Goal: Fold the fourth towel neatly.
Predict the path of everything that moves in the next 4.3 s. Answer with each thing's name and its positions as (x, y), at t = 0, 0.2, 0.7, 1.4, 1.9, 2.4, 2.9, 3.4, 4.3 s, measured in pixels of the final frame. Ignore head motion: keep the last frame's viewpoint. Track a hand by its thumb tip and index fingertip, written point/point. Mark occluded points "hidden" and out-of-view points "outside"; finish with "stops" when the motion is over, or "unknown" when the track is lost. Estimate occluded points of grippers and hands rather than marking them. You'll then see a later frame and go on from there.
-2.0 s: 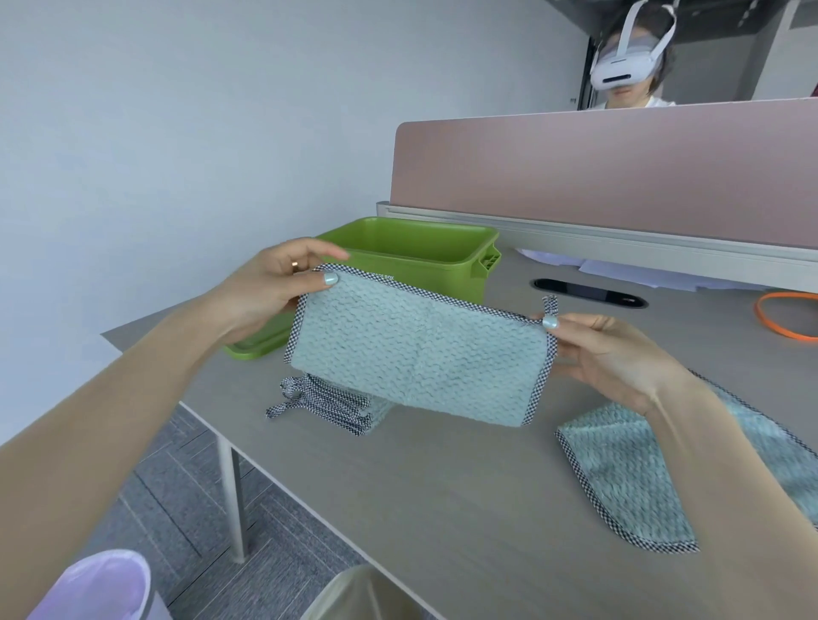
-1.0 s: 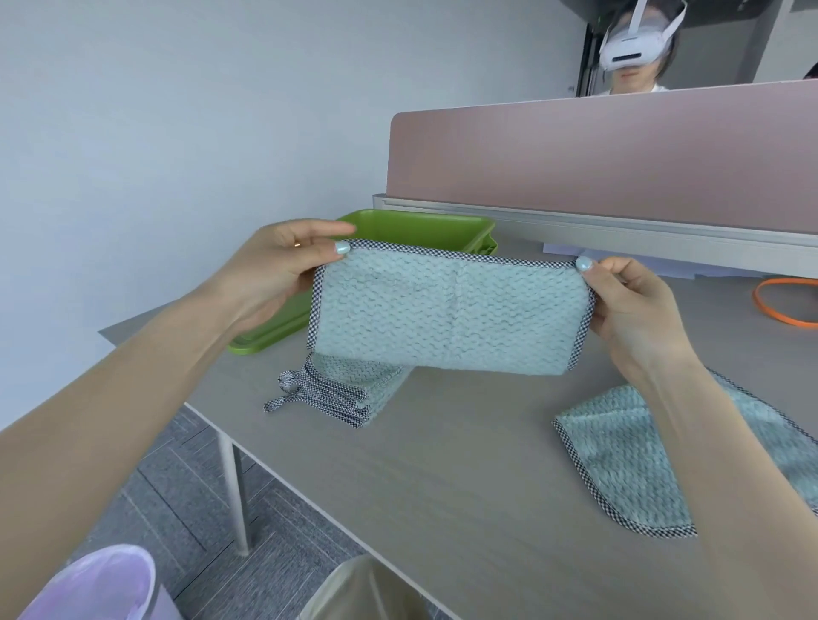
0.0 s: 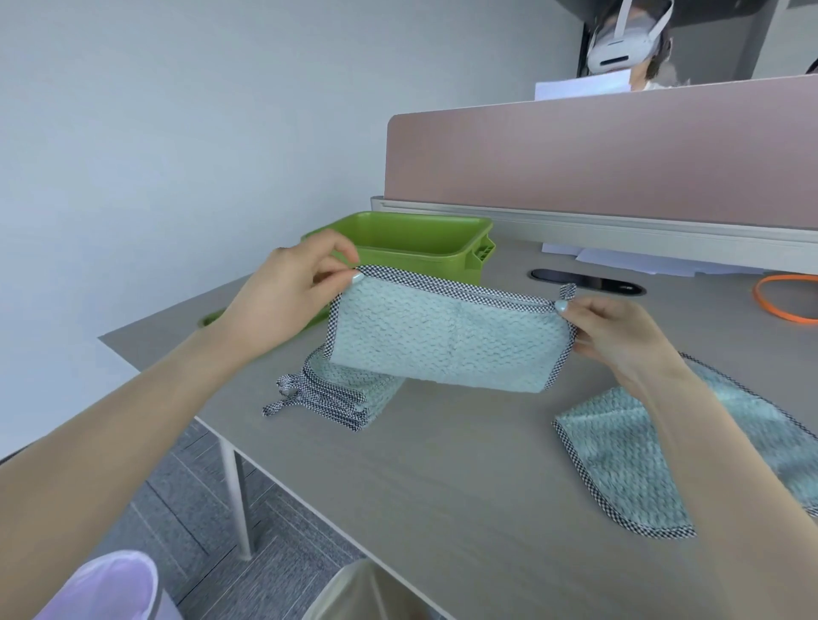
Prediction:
teal towel with checkered trim: (451, 335) (455, 333) (467, 314) (472, 335) (481, 345) (444, 320) (386, 344) (378, 351) (409, 361)
left hand: (356, 273)/(363, 267) (355, 276)/(363, 282) (356, 239)/(362, 246) (448, 265)/(452, 277) (479, 272)/(466, 276) (410, 275)/(411, 280) (317, 318)/(297, 316) (314, 347)/(298, 347) (365, 338)/(376, 322)
right hand: (551, 304)/(545, 315) (563, 286)/(560, 305) (590, 268)/(593, 277) (471, 293)/(488, 296) (496, 259)/(466, 272) (469, 319)/(440, 322) (421, 312)/(422, 313) (404, 321)/(414, 316) (413, 332)/(410, 323)

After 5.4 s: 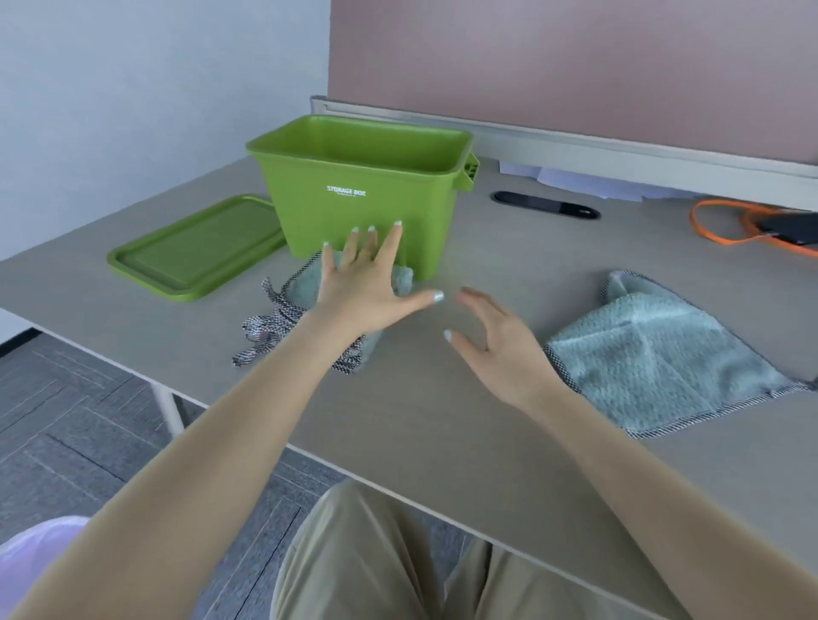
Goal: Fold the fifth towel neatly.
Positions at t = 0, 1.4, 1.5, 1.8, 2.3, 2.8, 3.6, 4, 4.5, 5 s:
teal towel with checkered trim: (658, 358) (531, 365) (532, 364) (571, 352) (567, 355) (568, 340) (552, 322) (537, 381) (556, 360) (564, 383)
left hand: (437, 293)/(393, 220) (527, 291)/(549, 304) (479, 273)/(527, 282) (484, 290)/(437, 267) (518, 298)/(507, 293) (484, 287)/(494, 264) (468, 258)/(473, 259) (524, 286)/(527, 302) (506, 265)/(562, 303) (563, 308)/(587, 323)
right hand: (447, 328)/(453, 290) (639, 307)/(607, 317) (633, 315)/(613, 322) (659, 326)/(657, 333) (659, 318)/(670, 342) (692, 303)/(701, 285) (676, 312)/(684, 310) (588, 344)/(592, 287) (629, 299)/(603, 305) (611, 316)/(574, 321)

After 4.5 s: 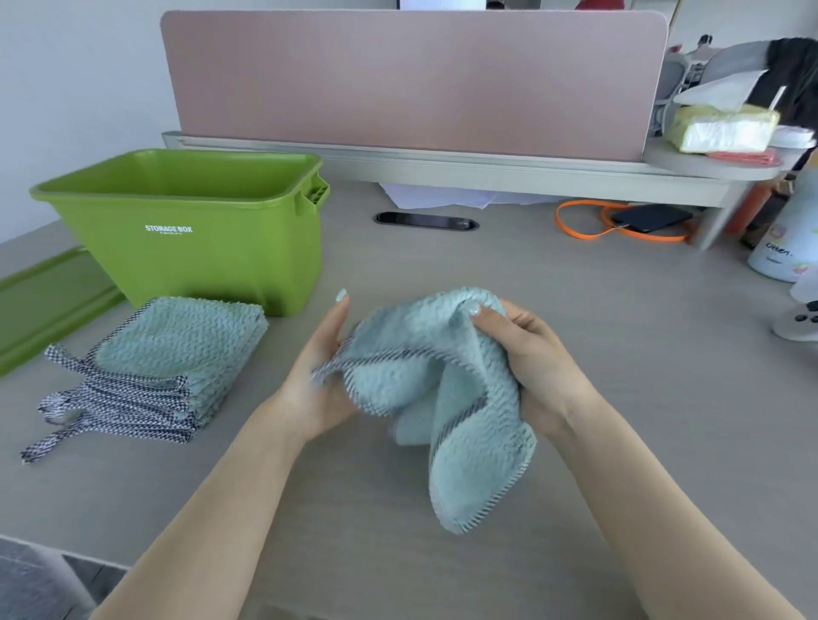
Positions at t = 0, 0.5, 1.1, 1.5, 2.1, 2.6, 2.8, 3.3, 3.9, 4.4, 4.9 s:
teal towel with checkered trim: (447, 377) (464, 397) (461, 396) (424, 456) (437, 448) (437, 444) (428, 445) (454, 446) (449, 390) (431, 360) (379, 309)
left hand: (350, 290)/(415, 322) (417, 327)/(449, 338) (417, 349)/(431, 345) (420, 394)/(434, 404) (420, 329)/(416, 323) (411, 330)/(407, 344) (406, 326)/(400, 338) (414, 349)/(404, 352) (395, 282)/(436, 310) (380, 278)/(417, 294) (331, 261)/(330, 279)
right hand: (465, 310)/(446, 319) (471, 328)/(442, 337) (465, 314)/(454, 307) (492, 308)/(443, 334) (473, 318)/(449, 304) (482, 310)/(491, 297) (488, 304)/(478, 320) (503, 298)/(513, 293) (462, 293)/(451, 292) (450, 301)/(437, 310) (444, 266)/(454, 233)

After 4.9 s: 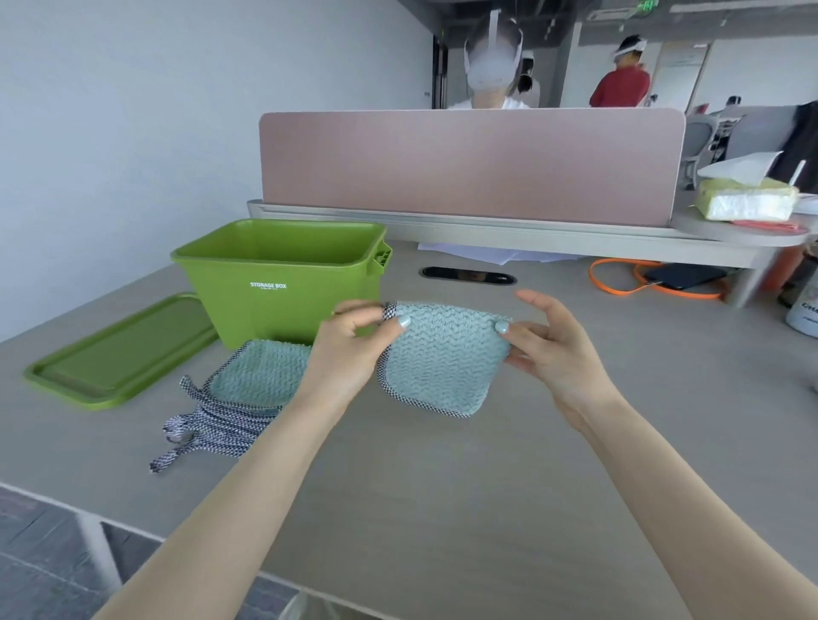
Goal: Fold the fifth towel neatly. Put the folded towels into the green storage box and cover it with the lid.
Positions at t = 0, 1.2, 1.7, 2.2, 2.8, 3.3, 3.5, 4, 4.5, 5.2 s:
teal towel with checkered trim: (442, 357) (255, 351) (247, 336) (231, 317) (216, 315) (231, 321) (237, 324) (246, 337) (265, 359) (275, 367)
stack of folded teal towels: (236, 422) (236, 422) (236, 422) (236, 422) (236, 422) (236, 422) (236, 422) (236, 422) (236, 422) (274, 404)
left hand: (406, 317)/(404, 331) (212, 318)/(232, 303) (219, 287)/(232, 290) (205, 278)/(217, 262) (200, 274)/(211, 254) (203, 277)/(218, 258) (202, 283)/(217, 262) (212, 301)/(234, 282) (239, 331)/(233, 305) (227, 369)/(237, 319)
right hand: (498, 322)/(505, 295) (277, 369)/(289, 315) (311, 306)/(327, 310) (300, 286)/(288, 300) (315, 284)/(291, 310) (303, 284)/(299, 296) (313, 281)/(329, 296) (276, 304)/(279, 322) (303, 342)/(329, 305) (313, 357)/(320, 335)

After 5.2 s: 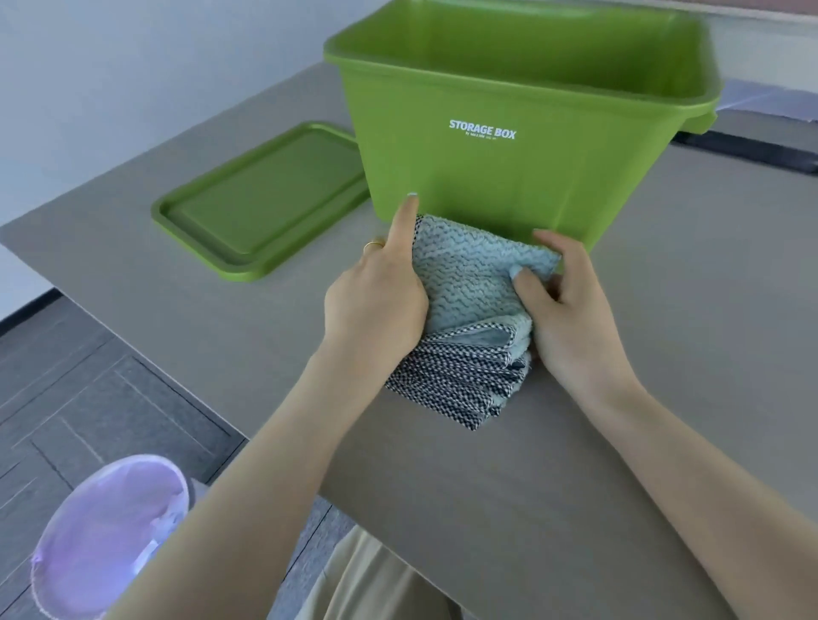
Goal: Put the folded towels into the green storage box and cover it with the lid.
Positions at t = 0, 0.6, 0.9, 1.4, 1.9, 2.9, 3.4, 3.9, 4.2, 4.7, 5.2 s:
teal towel with checkered trim: (473, 281) (469, 295) (448, 288) outside outside (504, 143) (500, 158) (498, 133) stops
stack of folded teal towels: (467, 339) (461, 340) (437, 332) outside outside (494, 173) (495, 187) (494, 134) stops
green storage box lid: (271, 198) (271, 198) (271, 198) (271, 198) (271, 198) (271, 198) (271, 198) (271, 198) (290, 216) (297, 240) (300, 242)
left hand: (391, 262)/(409, 183) (426, 263)/(384, 291) (431, 235)/(382, 306) outside/(344, 21) outside (477, 97)/(454, 105) (472, 199)/(500, 147) (256, 145)/(238, 122) (269, 175)/(258, 152) (271, 173)/(246, 192) (253, 166)/(250, 194)
right hand: (519, 267)/(530, 230) (495, 311)/(548, 317) (432, 263)/(448, 321) outside/(398, 37) outside (534, 130)/(574, 154) (496, 202)/(525, 144) (363, 88)/(390, 94) (415, 118)/(394, 78) (392, 133)/(394, 88) (411, 124)/(401, 86)

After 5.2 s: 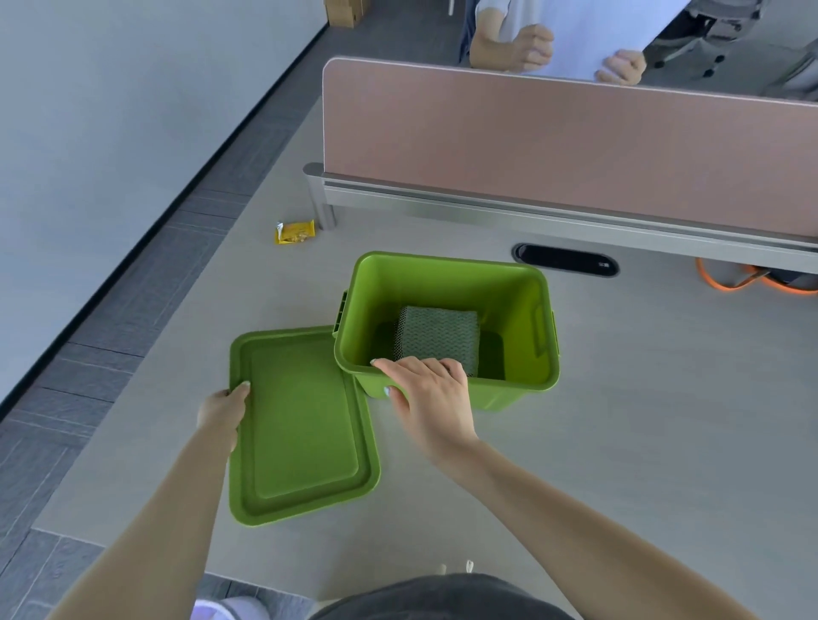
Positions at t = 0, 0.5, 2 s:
green storage box lid: (302, 423) (248, 276) (442, 324)
left hand: (249, 383)/(246, 397) (268, 141)/(233, 181) (484, 309)/(459, 266)
right hand: (392, 390)/(378, 365) (445, 279)/(449, 255) (549, 319)/(553, 296)

